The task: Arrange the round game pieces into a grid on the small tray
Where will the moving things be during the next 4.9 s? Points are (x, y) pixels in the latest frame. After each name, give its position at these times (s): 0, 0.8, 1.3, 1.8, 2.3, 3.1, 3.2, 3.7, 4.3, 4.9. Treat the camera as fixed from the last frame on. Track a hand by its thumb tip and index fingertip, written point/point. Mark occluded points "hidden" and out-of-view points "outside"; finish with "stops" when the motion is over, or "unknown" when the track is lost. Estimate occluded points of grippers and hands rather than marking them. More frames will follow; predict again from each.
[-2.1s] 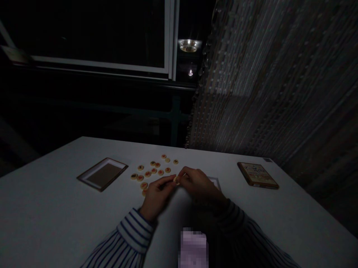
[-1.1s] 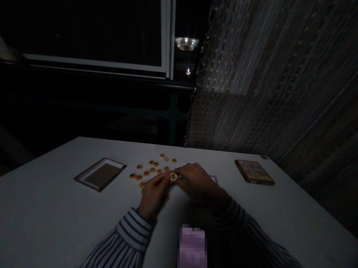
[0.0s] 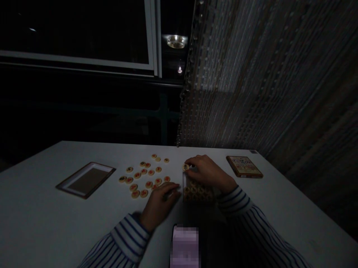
round wooden chess piece: (186, 167) (189, 176) (189, 180) stops
left hand: (179, 193)/(181, 187) (181, 200)/(187, 194) (182, 201)/(186, 195) (181, 201)/(186, 196) (182, 201)/(186, 196) (182, 201)/(186, 196) (182, 202)/(186, 196) (175, 190)/(177, 185) (145, 166)/(145, 165) (119, 175)/(119, 168)
right hand: (187, 172)/(185, 165) (188, 178)/(189, 176) (190, 181)/(189, 179) (190, 182)/(188, 181) (191, 182)/(187, 182) (195, 174)/(191, 174) (196, 173)/(192, 173) (197, 171)/(194, 171) (197, 168)/(191, 167) (174, 166)/(172, 165)

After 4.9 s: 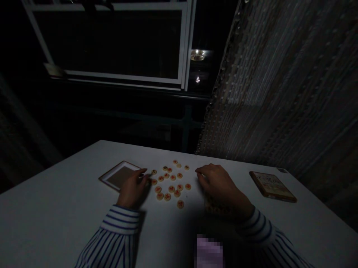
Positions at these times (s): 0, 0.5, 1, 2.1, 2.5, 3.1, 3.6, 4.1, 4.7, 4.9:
round wooden chess piece: hidden hidden hidden (151, 172) (154, 172) (169, 179) (174, 182) (190, 174) (199, 184) (199, 184)
left hand: (148, 176)/(147, 169) (148, 183)/(151, 175) (148, 182)/(149, 174) (152, 174)/(148, 166) (156, 175)/(152, 167) (170, 183)/(166, 171) (177, 186)/(172, 175) (192, 178)/(187, 167) (199, 188)/(196, 179) (199, 188)/(196, 179)
right hand: (200, 175)/(196, 173) (170, 181)/(166, 178) (169, 187)/(165, 184) (170, 187)/(166, 184) (172, 184)/(168, 181) (189, 174)/(185, 168) (200, 174)/(195, 171) (202, 174)/(199, 175) (204, 181)/(200, 181) (203, 181)/(200, 182)

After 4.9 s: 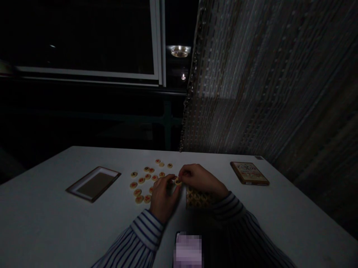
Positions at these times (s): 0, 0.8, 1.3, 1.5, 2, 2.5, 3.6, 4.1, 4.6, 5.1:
round wooden chess piece: (178, 181) (179, 179) (179, 179) (178, 179) (179, 181) (179, 180) (177, 177) (190, 173) (192, 180) (191, 183)
left hand: (179, 185)/(175, 176) (179, 182)/(176, 178) (177, 182)/(176, 177) (176, 181)/(176, 176) (177, 181)/(177, 176) (177, 181)/(176, 176) (174, 180)/(174, 175) (185, 191)/(186, 185) (187, 199)/(188, 188) (189, 203)/(189, 189)
right hand: (181, 178)/(178, 179) (182, 176)/(179, 177) (182, 177)/(179, 177) (182, 177)/(179, 177) (179, 179)/(178, 178) (181, 177)/(178, 177) (178, 181)/(175, 175) (190, 176)/(189, 172) (192, 180)/(193, 180) (191, 181)/(193, 181)

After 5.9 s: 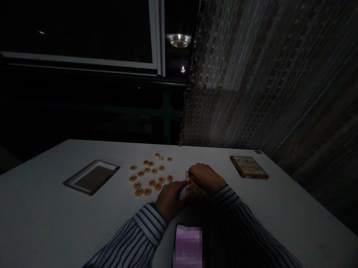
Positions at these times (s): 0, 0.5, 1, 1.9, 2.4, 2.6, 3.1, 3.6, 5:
round wooden chess piece: (169, 159) (169, 159) (169, 159) (169, 159) (169, 159) (169, 159) hidden hidden (174, 152)
left hand: (189, 197)/(189, 183) (189, 197)/(189, 182) (189, 197)/(189, 183) (189, 196)/(189, 182) (187, 191)/(186, 182) (183, 186)/(181, 177) (177, 158)/(173, 153) (172, 156)/(168, 149) (175, 154)/(174, 147)
right hand: (192, 174)/(193, 175) (191, 175)/(192, 176) (190, 175)/(191, 176) (196, 167)/(192, 166) (196, 162)/(195, 164) (196, 160)/(195, 162) (198, 158)/(197, 162) (200, 156)/(198, 159) (200, 157)/(198, 157)

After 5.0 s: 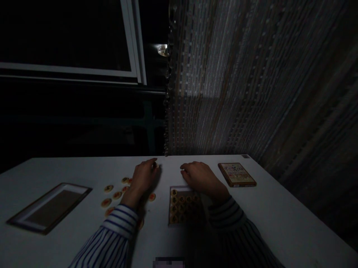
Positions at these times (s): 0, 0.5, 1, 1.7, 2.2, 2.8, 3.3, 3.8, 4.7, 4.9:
round wooden chess piece: (156, 165) (164, 163) (172, 168) (177, 169) (179, 169) (178, 168) (178, 173) (177, 183) (183, 188) (183, 189)
left hand: (157, 167)/(157, 159) (166, 165)/(166, 153) (174, 170)/(176, 157) (178, 174)/(180, 158) (178, 172)/(179, 163) (176, 167)/(179, 166) (178, 172)/(180, 171) (173, 182)/(175, 179) (169, 198)/(172, 191) (169, 198)/(172, 191)
right hand: (183, 171)/(182, 170) (184, 168)/(182, 168) (183, 166)/(180, 169) (181, 168)/(177, 168) (183, 167)/(178, 167) (182, 170)/(177, 165) (179, 178)/(177, 171) (179, 188)/(176, 178) (183, 191)/(184, 188) (184, 191)/(185, 190)

